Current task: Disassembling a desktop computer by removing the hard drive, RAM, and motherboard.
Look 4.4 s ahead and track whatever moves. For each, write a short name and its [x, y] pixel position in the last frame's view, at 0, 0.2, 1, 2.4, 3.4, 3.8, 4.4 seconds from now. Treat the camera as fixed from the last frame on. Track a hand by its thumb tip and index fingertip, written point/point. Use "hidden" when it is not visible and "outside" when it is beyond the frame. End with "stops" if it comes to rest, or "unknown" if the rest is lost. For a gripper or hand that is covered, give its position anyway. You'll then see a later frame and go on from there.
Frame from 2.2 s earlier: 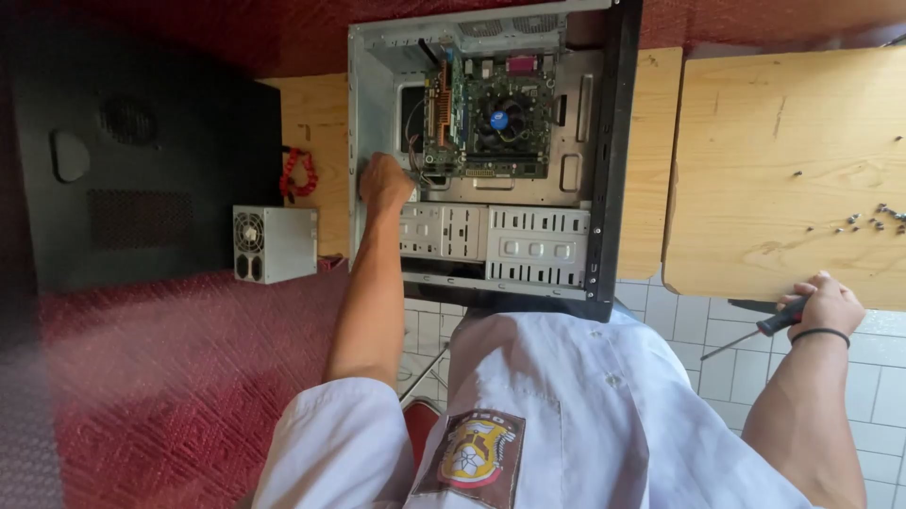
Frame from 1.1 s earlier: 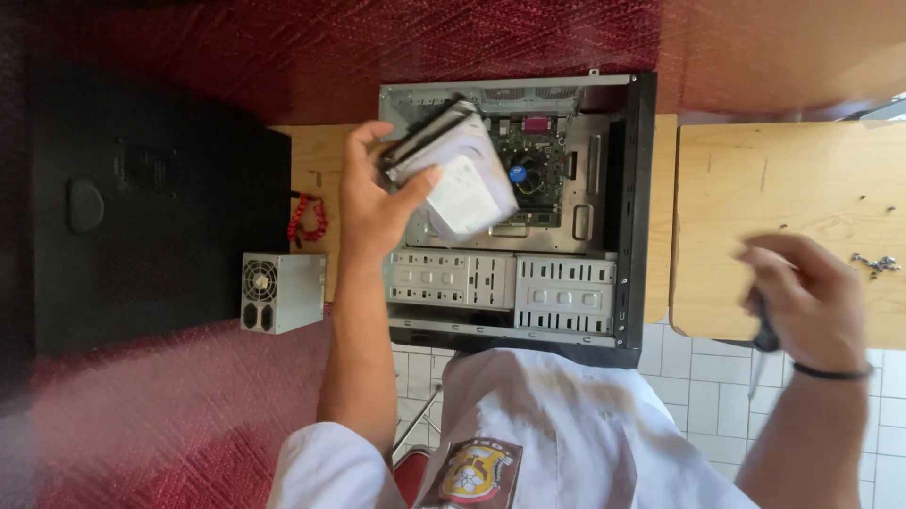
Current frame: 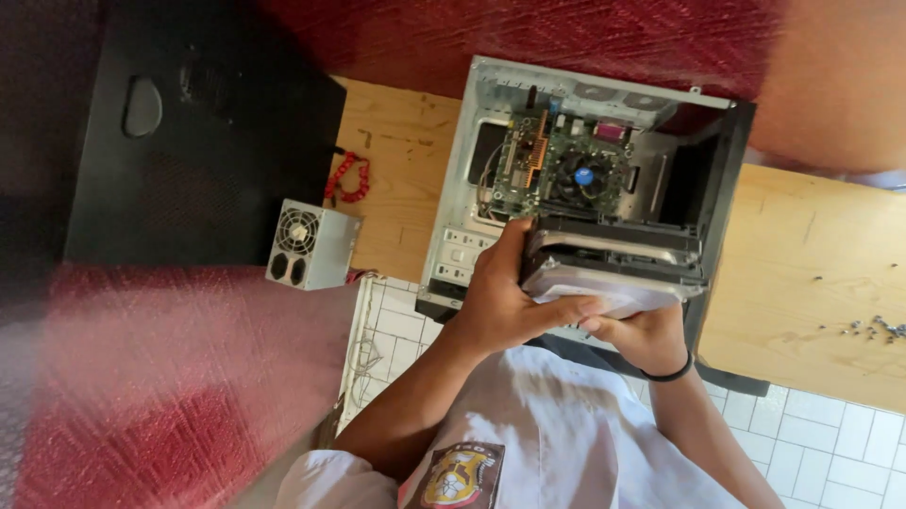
silver hard drive stack: [612, 269] [561, 257] [368, 116] [370, 104] [365, 103] [363, 111] [363, 111]
screwdriver with black and red handle: [627, 313] [591, 303] [576, 317] [538, 317] [573, 300] [557, 222] [600, 341]
left hand: [586, 307]/[547, 237] [534, 280]/[498, 229] [369, 101]/[356, 125] [399, 125]/[343, 83] [390, 131]/[342, 95] [440, 125]/[446, 134] [491, 208]/[488, 215]
right hand: [579, 315]/[591, 303] [549, 310]/[559, 290] [573, 258]/[571, 248] [532, 263]/[532, 262] [575, 252]/[585, 248] [526, 214]/[533, 219] [577, 274]/[571, 278]

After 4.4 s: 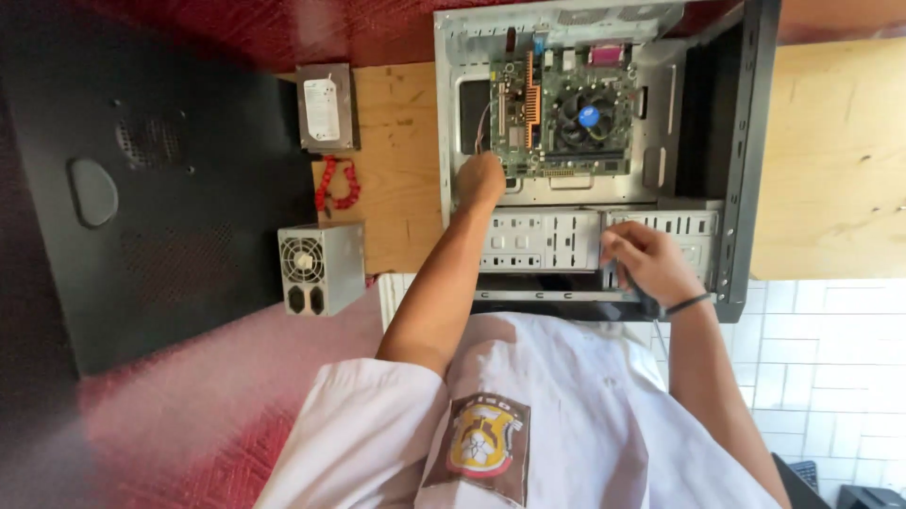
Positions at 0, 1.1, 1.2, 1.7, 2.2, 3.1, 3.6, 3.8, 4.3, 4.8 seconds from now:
graphics card with orange heatsink: [532, 96] [532, 96] [532, 96] [532, 96] [532, 96] [532, 96] [528, 73] stops
screwdriver with black and red handle: [647, 300] [655, 290] [654, 292] [655, 292] [654, 291] [662, 289] [673, 294] stops
left hand: [492, 175]/[491, 183] [493, 170]/[484, 172] [490, 170]/[483, 173] [500, 176]/[489, 174] [495, 166]/[489, 172] [529, 127]/[506, 126] [542, 100]/[525, 104] stops

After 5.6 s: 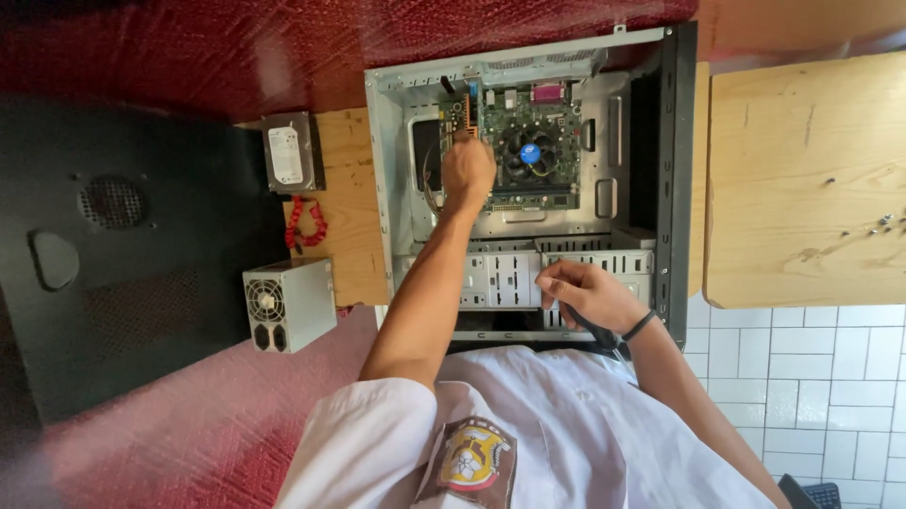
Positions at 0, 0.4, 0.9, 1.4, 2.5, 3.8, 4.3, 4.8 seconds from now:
graphics card with orange heatsink: [469, 113] [462, 116] [437, 225] [212, 238] [285, 138] [292, 154] stops
screwdriver with black and red handle: [604, 336] [600, 335] [602, 342] [591, 339] [560, 330] [585, 337] stops
left hand: [484, 145]/[469, 150] [474, 143]/[453, 146] [451, 234]/[452, 232] [193, 259]/[207, 233] [311, 152]/[262, 153] [467, 195]/[466, 205] [480, 191]/[444, 184] [451, 193]/[442, 192]
right hand: [545, 281]/[537, 285] [542, 280]/[534, 287] [551, 286]/[546, 302] [542, 284]/[532, 289] [555, 260]/[543, 269] [546, 267]/[541, 285] stops

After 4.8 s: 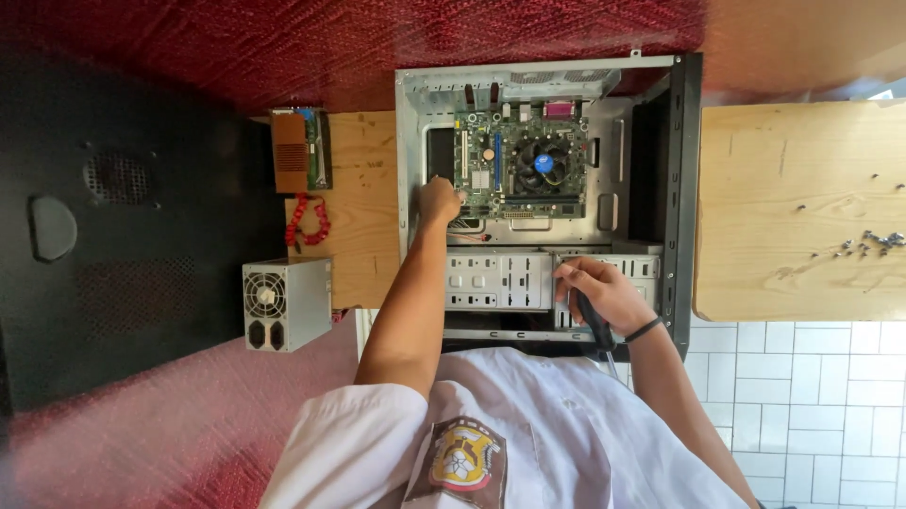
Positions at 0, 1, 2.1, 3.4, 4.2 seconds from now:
screwdriver with black and red handle: [599, 331] [620, 308] [513, 92] [484, 95] [483, 89]
left hand: [460, 195]/[449, 195] [456, 195]/[449, 199] [410, 184]/[397, 177] stops
right hand: [564, 267]/[556, 279] [606, 278]/[604, 246] [514, 87]/[522, 73] [476, 73]/[487, 70] [470, 78]/[496, 57]

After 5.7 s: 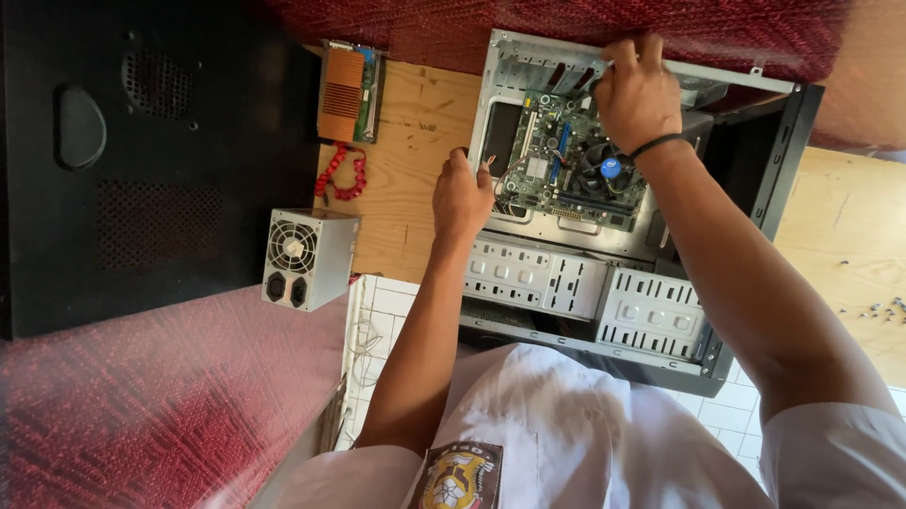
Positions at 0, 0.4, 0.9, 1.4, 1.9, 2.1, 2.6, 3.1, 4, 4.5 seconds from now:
screwdriver with black and red handle: [599, 85] [598, 83] [598, 85] [603, 84] [607, 84] [604, 85] [637, 83] [777, 303] [690, 352] [847, 402]
left hand: [481, 165]/[466, 159] [481, 166]/[467, 161] [483, 166]/[466, 160] [484, 168]/[467, 160] [484, 167]/[466, 159] [484, 167]/[467, 161] [485, 165]/[467, 157] [570, 116]/[573, 125] [568, 113]/[562, 110] [768, 327]/[760, 325]
right hand: [611, 71]/[610, 57] [596, 60]/[617, 57] [609, 90]/[608, 57] [610, 86]/[611, 57] [621, 83]/[622, 52] [622, 68]/[622, 55] [652, 86]/[644, 69] [805, 309]/[807, 310] [731, 369]/[730, 358] [822, 364]/[828, 359]

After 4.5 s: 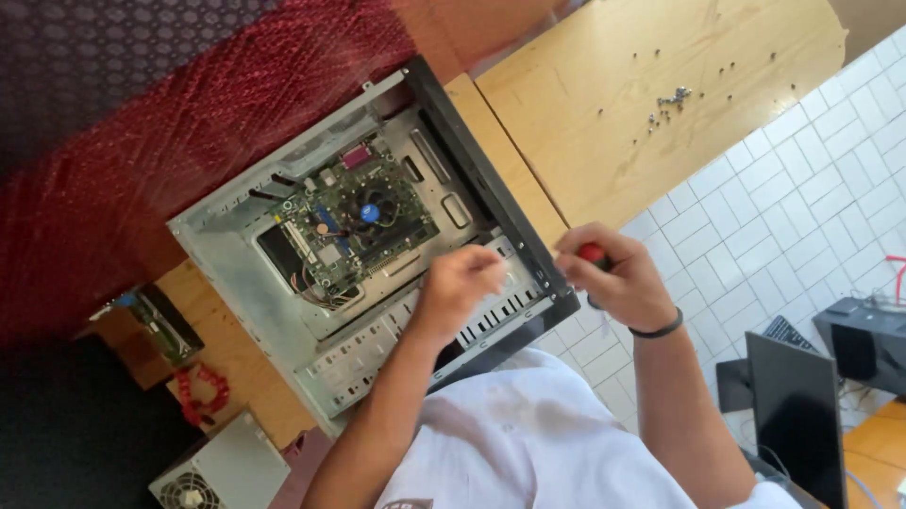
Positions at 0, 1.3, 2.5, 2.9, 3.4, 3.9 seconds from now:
screwdriver with black and red handle: [595, 276] [608, 255] [606, 331] [607, 337] [606, 350] [602, 343]
left hand: [506, 268]/[503, 269] [332, 285]/[331, 279] [339, 260]/[310, 270] [402, 233]/[354, 196] [399, 237]/[361, 206] [397, 255]/[362, 216]
right hand: [557, 264]/[560, 255] [615, 211]/[621, 206] [594, 292]/[594, 292] [585, 298]/[591, 299] [582, 310]/[589, 310] [579, 303]/[584, 304]

